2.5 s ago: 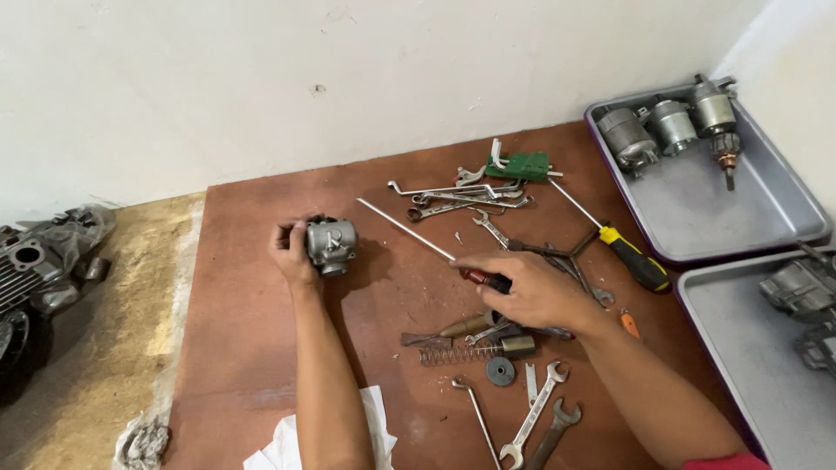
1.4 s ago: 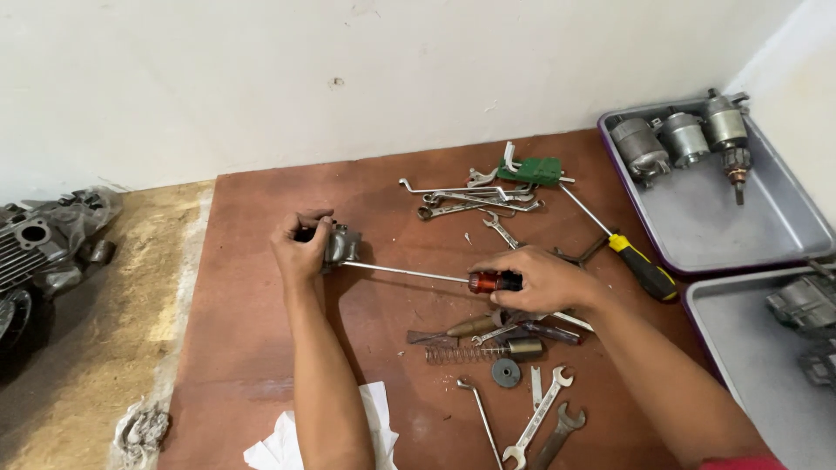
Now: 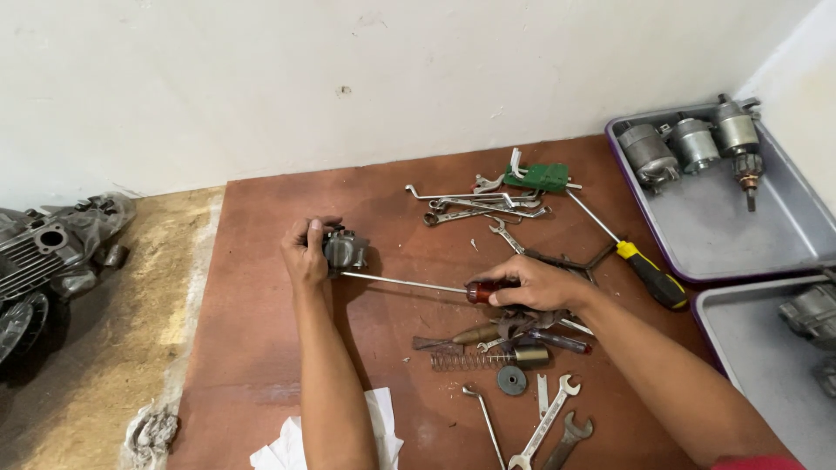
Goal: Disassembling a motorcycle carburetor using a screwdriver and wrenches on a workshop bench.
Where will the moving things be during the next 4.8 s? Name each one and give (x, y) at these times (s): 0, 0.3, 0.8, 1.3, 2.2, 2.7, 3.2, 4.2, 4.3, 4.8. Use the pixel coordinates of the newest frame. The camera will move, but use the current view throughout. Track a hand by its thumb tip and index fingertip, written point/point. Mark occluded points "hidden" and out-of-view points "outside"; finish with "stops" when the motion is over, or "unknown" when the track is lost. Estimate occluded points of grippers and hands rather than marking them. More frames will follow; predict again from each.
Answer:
long screwdriver with red and black handle: (452, 289) (452, 286) (451, 288) (451, 290) (456, 280) (457, 274) (459, 269) (459, 272) (459, 271) (462, 264)
left hand: (316, 218)/(333, 234) (317, 220)/(333, 235) (312, 220)/(332, 235) (320, 218)/(336, 236) (316, 216)/(337, 228) (327, 212)/(347, 222) stops
right hand: (495, 305)/(472, 295) (494, 300)/(472, 292) (494, 287)/(476, 283) (484, 287)/(471, 298) (465, 287)/(471, 284) (465, 282)/(472, 280) (446, 265)/(452, 268) (421, 268)/(419, 266) (411, 273)/(419, 267) (406, 270)/(413, 269)

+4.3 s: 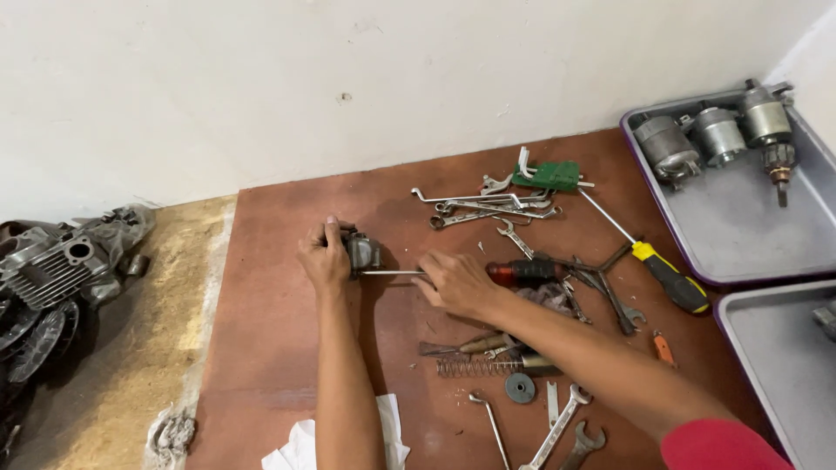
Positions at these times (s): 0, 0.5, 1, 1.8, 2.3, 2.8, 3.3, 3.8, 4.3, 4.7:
right hand: (418, 274)/(426, 269) (413, 272)/(421, 270) (409, 271)/(413, 264) (392, 273)/(398, 266) (388, 275)/(393, 274) (383, 271)/(393, 269) (384, 272)/(394, 268) (389, 268)/(391, 267) stops

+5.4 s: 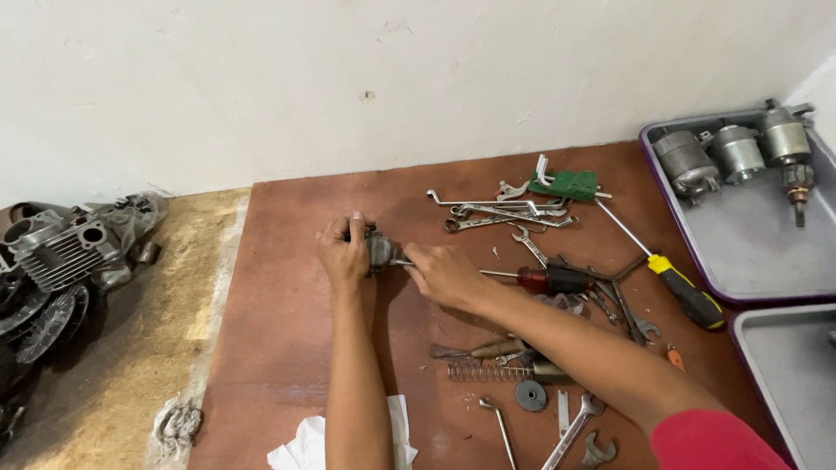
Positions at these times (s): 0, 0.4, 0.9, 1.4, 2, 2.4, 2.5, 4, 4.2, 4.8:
metal carburetor body: (367, 247) (367, 246) (366, 246) (365, 244) (365, 244) (364, 244) (360, 245) (346, 242) stops
left hand: (357, 212)/(371, 229) (357, 212)/(371, 227) (359, 213)/(370, 228) (356, 213)/(371, 225) (357, 211)/(371, 222) (353, 210)/(367, 223) (348, 214)/(362, 228) (281, 238)/(327, 214) (295, 231)/(334, 214) (321, 221)/(335, 214)
right hand: (412, 266)/(409, 257) (417, 288)/(414, 280) (384, 270)/(392, 274) (455, 370)/(455, 366) (444, 392)/(450, 384) (439, 331)/(448, 332) (431, 302)/(438, 300) (374, 278)/(381, 229) (382, 277)/(388, 228) (524, 297)/(531, 287)

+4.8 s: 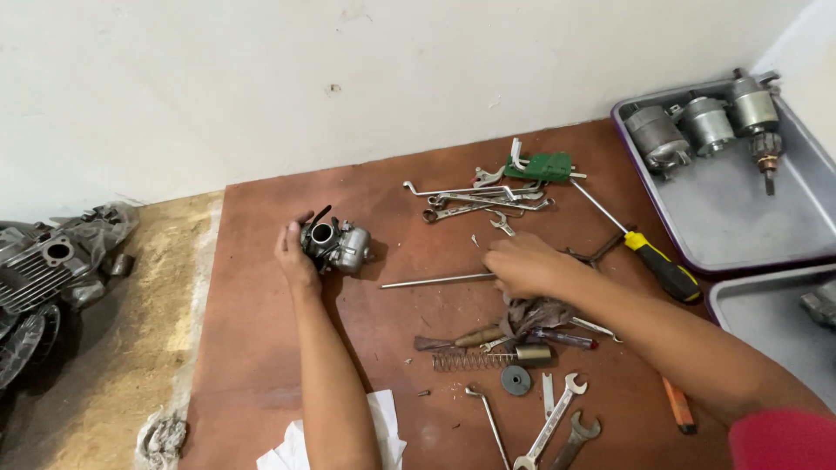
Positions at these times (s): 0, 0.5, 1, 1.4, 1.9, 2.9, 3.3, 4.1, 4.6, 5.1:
long screwdriver with red and black handle: (481, 275) (469, 242) (458, 240) (460, 252) (462, 252) (460, 262) (456, 265) (459, 246) (467, 236) (466, 238)
left hand: (291, 222)/(306, 213) (306, 223)/(305, 219) (302, 223)/(304, 218) (303, 222)/(305, 219) (306, 224)/(309, 219) (312, 230)/(312, 223) (310, 230)/(312, 228) (312, 230)/(315, 226) (316, 228)/(318, 227) (318, 227)/(320, 223)
right hand: (504, 285)/(511, 275) (491, 249)/(495, 246) (489, 256)/(475, 237) (492, 267)/(477, 255) (490, 264)/(474, 258) (496, 258)/(474, 259) (484, 273)/(465, 267) (469, 252)/(478, 246) (459, 234)/(468, 238) (435, 241)/(444, 241)

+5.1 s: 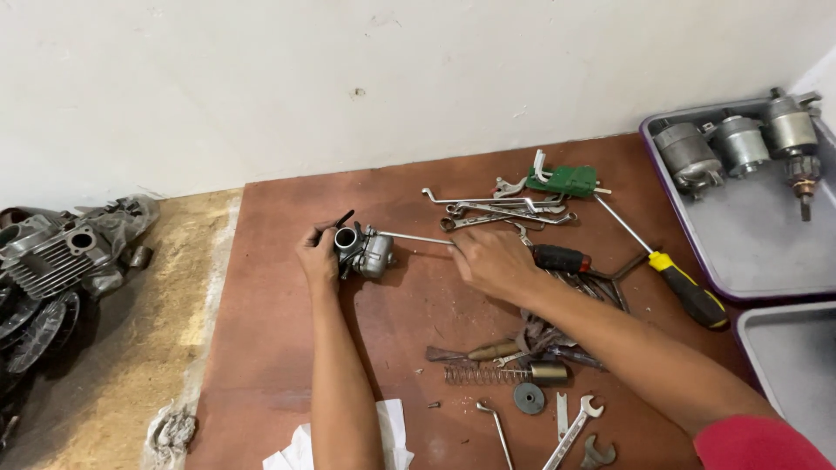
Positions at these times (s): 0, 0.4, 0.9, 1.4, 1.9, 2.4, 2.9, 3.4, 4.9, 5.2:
long screwdriver with red and black handle: (485, 247) (486, 245) (489, 251) (485, 257) (484, 259) (488, 251) (490, 254) (493, 287) stops
left hand: (337, 228)/(339, 225) (337, 226)/(340, 223) (337, 228)/(340, 223) (338, 228)/(342, 223) (340, 228)/(342, 225) (341, 228)/(344, 223) (341, 227)/(344, 224) (341, 227)/(343, 226) (370, 264)/(346, 215) (372, 262)/(348, 217)
right hand: (454, 249)/(463, 249) (452, 243)/(457, 242) (446, 242)/(448, 238) (427, 247)/(435, 242) (423, 247)/(428, 245) (419, 243)/(425, 242) (427, 243)/(431, 244) (431, 290)/(434, 286) (383, 273)/(393, 234) (392, 242)/(395, 230)

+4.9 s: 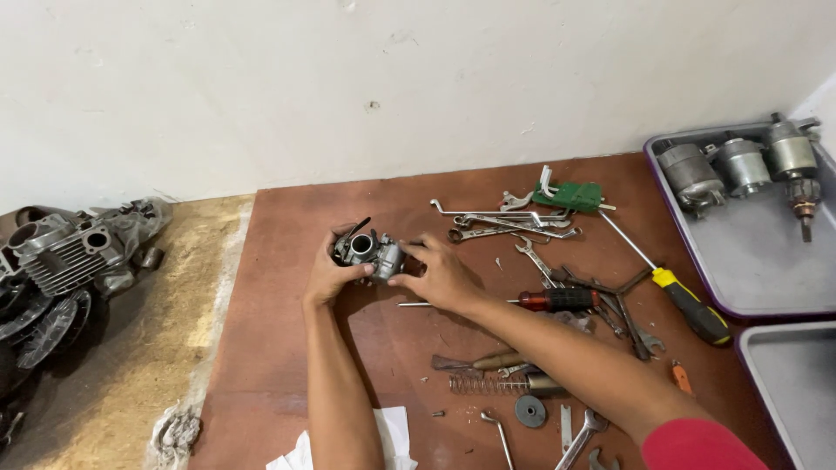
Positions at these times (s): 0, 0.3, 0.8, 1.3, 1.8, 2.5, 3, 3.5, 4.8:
silver carburetor float bowl: (389, 262) (389, 262) (390, 263) (391, 262) (390, 263) (392, 262) (392, 260) (395, 262) (438, 275)
small metal screw: hidden hidden (394, 242) (396, 241) (393, 242) (424, 339) (449, 416) (458, 422) (458, 422)
right hand: (389, 282)/(399, 244) (399, 253)/(401, 241) (397, 244)/(397, 238) (415, 245)/(401, 244) (399, 248)/(401, 241) (411, 282)/(412, 276) (462, 415)/(466, 415) (394, 302)/(417, 234) (459, 292)/(434, 246)

